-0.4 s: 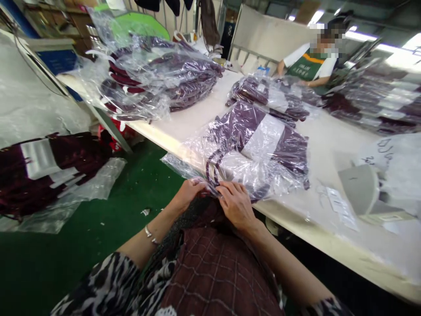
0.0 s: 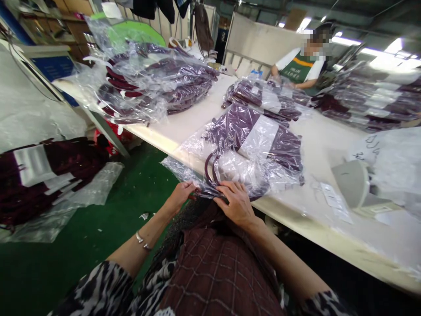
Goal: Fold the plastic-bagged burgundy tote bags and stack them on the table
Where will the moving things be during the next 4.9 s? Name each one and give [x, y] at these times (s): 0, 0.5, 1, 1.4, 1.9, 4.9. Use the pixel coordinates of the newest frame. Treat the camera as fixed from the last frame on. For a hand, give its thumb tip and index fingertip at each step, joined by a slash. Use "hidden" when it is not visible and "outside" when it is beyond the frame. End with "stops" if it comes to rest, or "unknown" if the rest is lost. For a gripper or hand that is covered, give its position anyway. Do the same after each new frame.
burgundy tote bag in clear plastic: [250, 154] [252, 152] [257, 146] [255, 149] [252, 150] [243, 148]
left hand: [201, 184]/[201, 190] [178, 157]/[176, 144] [235, 134]/[229, 138] [239, 142]/[235, 145] [239, 142]/[233, 145] [242, 150]/[239, 149]
right hand: [216, 197]/[216, 189] [218, 182]/[215, 187] [226, 182]/[220, 187] [239, 172]/[235, 173] [248, 149]/[249, 151] [415, 195]/outside

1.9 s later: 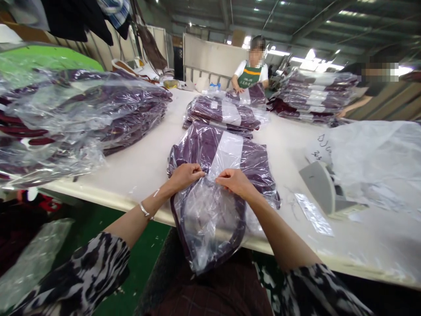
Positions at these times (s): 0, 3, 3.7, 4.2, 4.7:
burgundy tote bag in clear plastic: [220, 180] [211, 178] [212, 179] [213, 178] [222, 183]
piece of clear tape: hidden [368, 202] [362, 204] [364, 216] [303, 199]
left hand: [204, 173]/[199, 177] [210, 181]/[208, 178] [211, 180]/[207, 178] [212, 181]/[207, 179] [217, 190]/[210, 182]
right hand: [216, 180]/[217, 182] [376, 199]/[386, 207] [362, 202]/[369, 206] [361, 213]/[369, 216] [309, 205]/[311, 209]

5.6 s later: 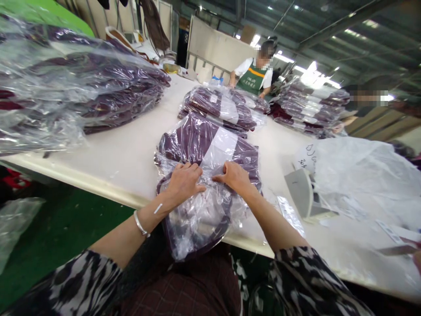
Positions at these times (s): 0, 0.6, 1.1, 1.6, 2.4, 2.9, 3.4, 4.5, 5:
burgundy tote bag in clear plastic: [205, 176] [214, 175] [218, 179] [217, 178] [202, 170] [203, 169] [212, 168] [242, 79] [224, 95]
piece of clear tape: hidden [328, 206] [334, 208] [326, 224] [204, 165] hidden hidden hidden hidden
left hand: [204, 186]/[199, 176] [202, 181]/[199, 173] [201, 181]/[197, 173] [201, 183]/[198, 174] [203, 187]/[199, 176] [203, 187]/[199, 176] [154, 157]/[164, 147] [198, 34]/[194, 39] [191, 126]/[198, 111]
right hand: [214, 177]/[223, 171] [334, 199]/[337, 204] [341, 201]/[346, 204] [328, 229]/[333, 234] [207, 178]/[208, 170] [197, 158]/[202, 146] [225, 154]/[223, 144] [281, 85]/[279, 86] [226, 130]/[227, 117]

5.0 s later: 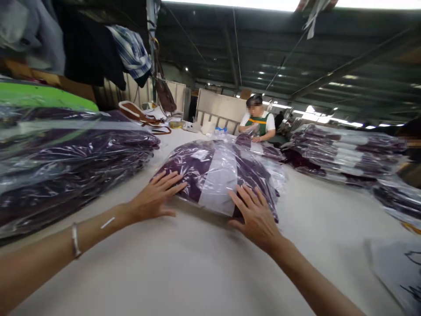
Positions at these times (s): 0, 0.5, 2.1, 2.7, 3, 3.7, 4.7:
burgundy tote bag in clear plastic: [218, 174] [230, 162] stops
burgundy tote bag in clear plastic: [72, 132] [72, 132] [62, 148] [61, 155] [79, 164] outside [194, 305]
left hand: [176, 206]/[186, 185] [191, 159]/[197, 155] [46, 144]/[42, 135] [10, 162]/[36, 151] [8, 149]/[38, 147] unknown
right hand: [231, 214]/[230, 193] [247, 178]/[242, 169] [180, 304]/[187, 269] [138, 315]/[154, 278] [126, 285]/[149, 253] outside [283, 286]/[287, 279]

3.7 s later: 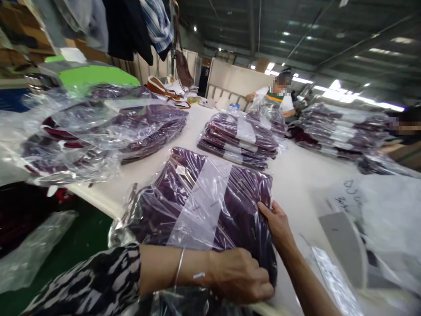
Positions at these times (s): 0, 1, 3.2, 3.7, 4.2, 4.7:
burgundy tote bag in clear plastic: [201, 215] [225, 208] [232, 216] [232, 216] [235, 228] [237, 241]
white hang tag with string: [329, 276] [329, 276] [329, 276] [337, 281] outside outside
left hand: [263, 289]/[258, 286] [206, 179]/[200, 166] outside outside outside outside
right hand: [258, 200]/[259, 200] [271, 190]/[274, 190] outside [318, 257]/[316, 240] [379, 303]/[366, 290] outside

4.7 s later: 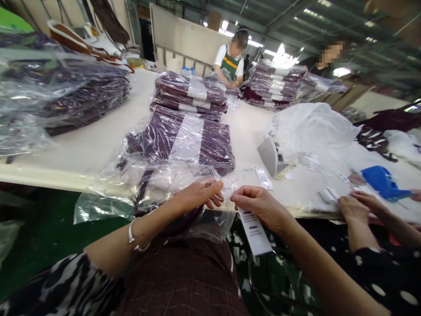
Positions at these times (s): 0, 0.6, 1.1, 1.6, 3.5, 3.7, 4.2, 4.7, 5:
burgundy tote bag in clear plastic: [181, 156] [181, 156] [181, 156] [181, 156] [186, 145] [186, 147] stops
white hang tag with string: [254, 232] [247, 251] [247, 250] hidden [172, 202] [207, 167] [210, 181] [202, 197] [200, 203]
left hand: [226, 181]/[220, 198] [225, 219]/[231, 203] [214, 208]/[217, 205] [210, 216]/[216, 209] [218, 151]/[222, 151] [213, 160]/[212, 162] [214, 170]/[213, 168] [201, 161]/[199, 163] [201, 159]/[201, 163]
right hand: [229, 197]/[235, 204] [223, 211]/[228, 218] [224, 219]/[224, 216] [227, 235]/[222, 217] [190, 162]/[195, 166] [220, 157]/[229, 162] [219, 169]/[222, 174] [209, 165]/[207, 162] [207, 171]/[205, 162]

